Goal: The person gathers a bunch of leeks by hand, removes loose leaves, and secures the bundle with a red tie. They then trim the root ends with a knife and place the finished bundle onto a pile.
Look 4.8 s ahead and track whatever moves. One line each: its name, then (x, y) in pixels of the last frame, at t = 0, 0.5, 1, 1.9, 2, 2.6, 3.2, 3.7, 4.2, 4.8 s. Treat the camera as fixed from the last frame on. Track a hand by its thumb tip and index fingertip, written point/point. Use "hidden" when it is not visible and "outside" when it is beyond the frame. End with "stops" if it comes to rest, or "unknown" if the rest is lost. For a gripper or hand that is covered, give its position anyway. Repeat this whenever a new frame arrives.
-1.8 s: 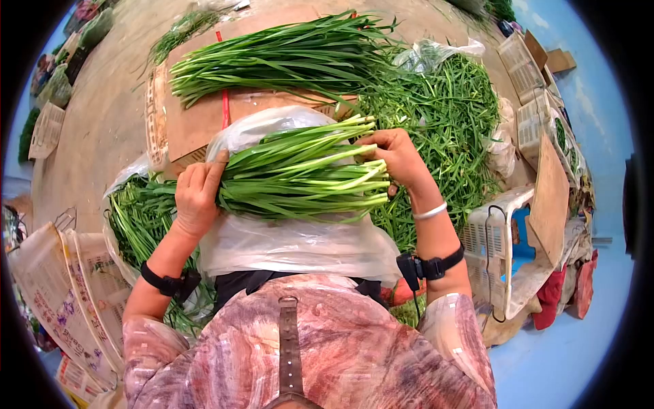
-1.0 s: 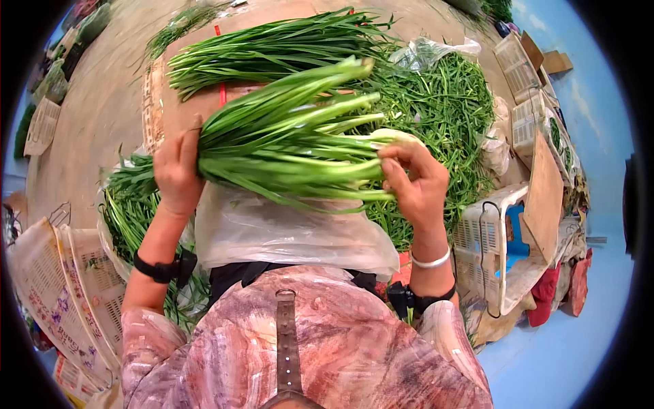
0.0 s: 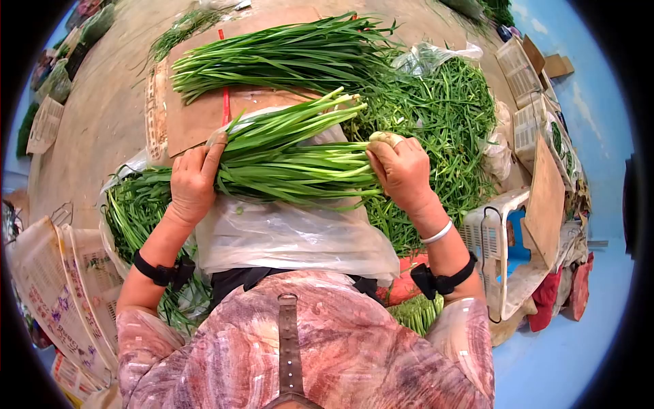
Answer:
handful of green leeks: (274, 158) (264, 163) (266, 164) (266, 162) (263, 162) (256, 157) (250, 140) (239, 134) (254, 128) (248, 153)
left hand: (208, 164)/(220, 131) (207, 165)/(221, 137) (207, 166)/(224, 138) (203, 169)/(214, 133) (198, 171)/(212, 136) (198, 166)/(213, 128) (198, 176)/(214, 150) (197, 181)/(211, 156) (200, 178)/(217, 145) (195, 170)/(206, 146)
right hand: (372, 150)/(373, 143) (486, 156)/(490, 155) (362, 149)/(355, 124) (395, 171)/(398, 145) (364, 205)/(370, 177) (431, 133)/(425, 135) (341, 185)/(343, 150) (344, 128)/(343, 114) (338, 159)/(333, 156) (350, 170)/(347, 155)

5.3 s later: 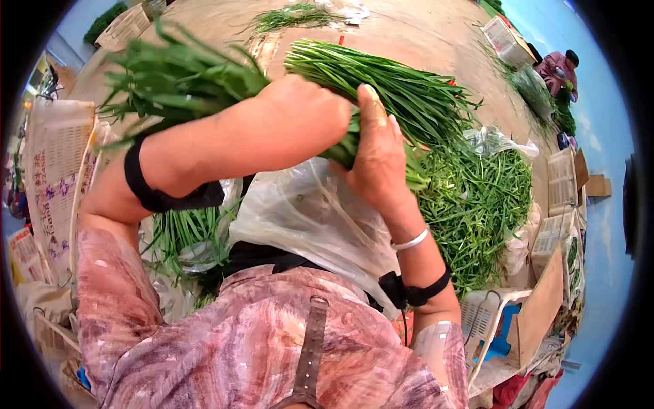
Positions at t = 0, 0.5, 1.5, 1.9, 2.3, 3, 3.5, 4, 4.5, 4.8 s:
handful of green leeks: (230, 90) (462, 142) (458, 111) (380, 80) (379, 80) (379, 79) (381, 80) (382, 78) (421, 76) (489, 175)
left hand: (303, 124)/(317, 113) (511, 107)/(553, 138) (442, 160)/(445, 159) (377, 110)/(391, 119) (374, 106)/(395, 115) (378, 105)/(396, 112) (382, 109)/(403, 120) (384, 111)/(401, 119) (416, 124)/(419, 119) (419, 216)/(420, 215)
right hand: (340, 154)/(372, 83) (472, 108)/(481, 94) (470, 85)/(455, 74) (423, 71)/(411, 82) (402, 103)/(417, 99) (404, 93)/(408, 92) (407, 101)/(407, 109) (504, 158)/(493, 158) (434, 134)/(438, 120) (460, 229)/(451, 180)

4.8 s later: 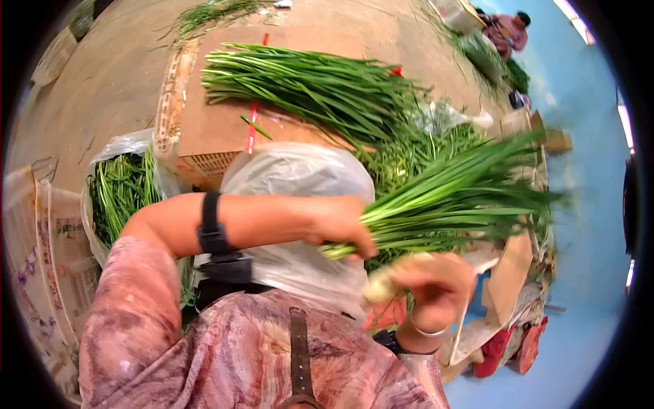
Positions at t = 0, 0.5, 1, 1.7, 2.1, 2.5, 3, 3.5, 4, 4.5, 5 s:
handful of green leeks: (445, 199) (387, 215) (346, 204) (314, 23) (299, 62) (305, 68) (305, 47) (298, 49) (283, 55) (287, 82) (287, 84)
large bunch of green leeks: (307, 90) (307, 90) (307, 90) (307, 90) (307, 90) (307, 90) (291, 97) (292, 93) (289, 101) (297, 107) (303, 102)
left hand: (369, 254)/(371, 249) (301, 259)/(302, 258) (260, 247)/(261, 248) (231, 94)/(240, 62) (241, 66)/(254, 40) (244, 79)/(267, 49) (253, 36)/(253, 22) (245, 91)/(241, 53) (236, 100)/(245, 56) (235, 90)/(255, 37) (236, 86)/(251, 51)
right hand: (405, 323)/(398, 268) (312, 272)/(302, 202) (300, 226)/(281, 185) (301, 25)/(298, 14) (264, 58)/(264, 48) (268, 64)/(264, 56) (277, 30)/(283, 22) (275, 43)/(276, 31) (267, 58)/(266, 48) (264, 66)/(264, 59) (250, 72)/(257, 56)

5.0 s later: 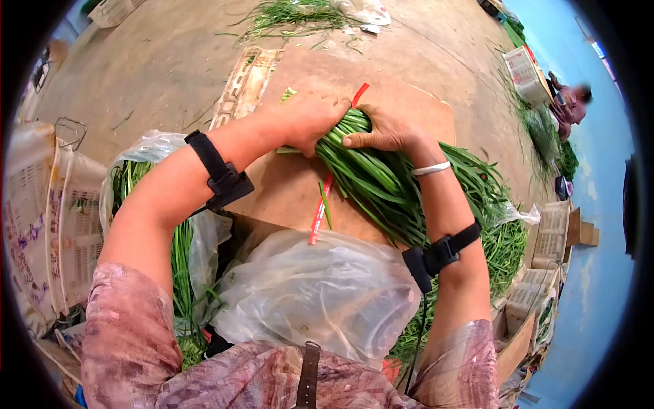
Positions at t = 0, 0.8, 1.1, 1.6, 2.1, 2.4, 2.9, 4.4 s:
handful of green leeks: (378, 169) (387, 171) (394, 170) (379, 160) (375, 164) (375, 163) (385, 151) (414, 167)
large bunch of green leeks: (378, 172) (385, 170) (394, 170) (379, 160) (375, 163) (375, 162) (386, 151) (413, 167)
red tie: (323, 202) (323, 202) (323, 202) (324, 199) (324, 199) (325, 199) (325, 197) (349, 146)
left hand: (315, 144)/(345, 104) (325, 152)/(362, 104) (323, 152)/(362, 105) (325, 152)/(353, 105) (322, 150)/(357, 91) (331, 153)/(355, 92) (325, 151)/(360, 109) (319, 155)/(361, 107)
right hand: (343, 144)/(349, 113) (459, 189)/(445, 167) (524, 206)/(523, 200) (368, 88)/(368, 87) (364, 107)/(360, 102) (366, 103)/(363, 98) (356, 183)/(360, 170) (353, 138)/(353, 137)

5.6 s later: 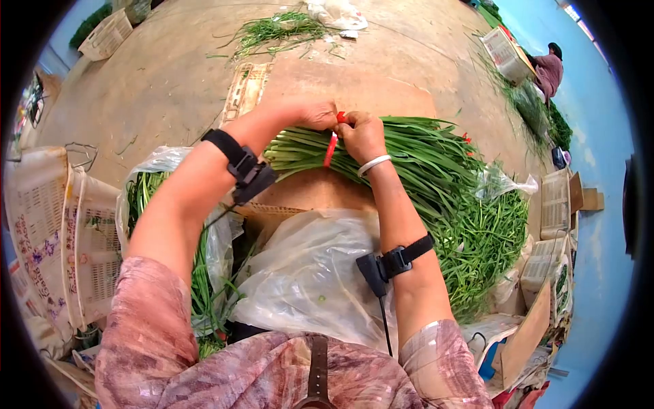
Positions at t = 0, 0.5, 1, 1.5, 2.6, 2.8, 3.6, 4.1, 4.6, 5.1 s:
red tie: (332, 143) (331, 144) (331, 148) (330, 148) (331, 162) (329, 160) (336, 158) (334, 144) (334, 165) (335, 160)
left hand: (330, 124)/(324, 125) (331, 115)/(328, 120) (325, 125)/(329, 128) (333, 124)/(335, 117) (331, 115)/(331, 117) (327, 118)/(327, 118) (327, 141)/(331, 138) (335, 159)/(340, 154) (335, 147)/(336, 143) (331, 131)/(334, 129)
right hand: (337, 124)/(339, 122) (337, 123)/(338, 122) (334, 126)/(337, 127) (334, 125)/(340, 126) (330, 132)/(334, 128) (329, 133)/(331, 129) (343, 128)/(345, 131) (336, 126)/(338, 124) (344, 129)/(346, 120) (341, 145)/(342, 142)

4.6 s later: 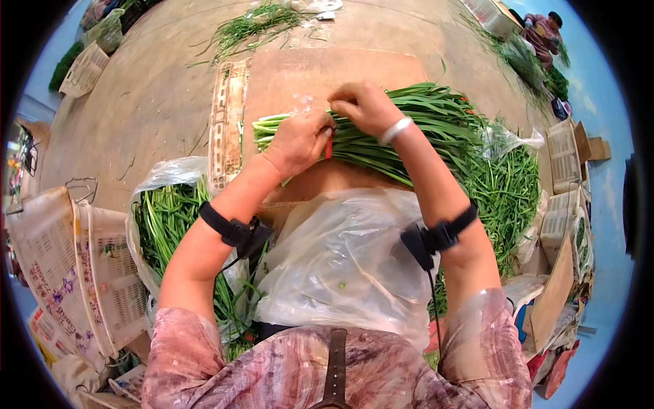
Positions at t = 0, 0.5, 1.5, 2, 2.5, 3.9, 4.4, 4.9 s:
handful of green leeks: (383, 133) (383, 133) (383, 133) (383, 133) (386, 127) (478, 135) (342, 136) (334, 121)
large bunch of green leeks: (383, 133) (383, 133) (383, 133) (383, 133) (386, 127) (478, 135) (342, 136) (334, 121)
red tie: (329, 145) (329, 140) (328, 138) (328, 132) (327, 140) hidden (386, 159) (386, 159)
left hand: (327, 127)/(328, 123) (320, 112)/(323, 109) (320, 126)/(319, 113) (318, 134)/(316, 116) (318, 108)/(317, 99) (446, 99)/(442, 32) (404, 165)/(416, 100) (409, 152)/(413, 87)
right hand: (332, 107)/(333, 98) (333, 124)/(334, 121) (337, 109)/(335, 111) (343, 101)/(350, 86) (332, 118)/(337, 115) (450, 147)/(461, 95) (434, 261)/(432, 266) (440, 257)/(439, 261)

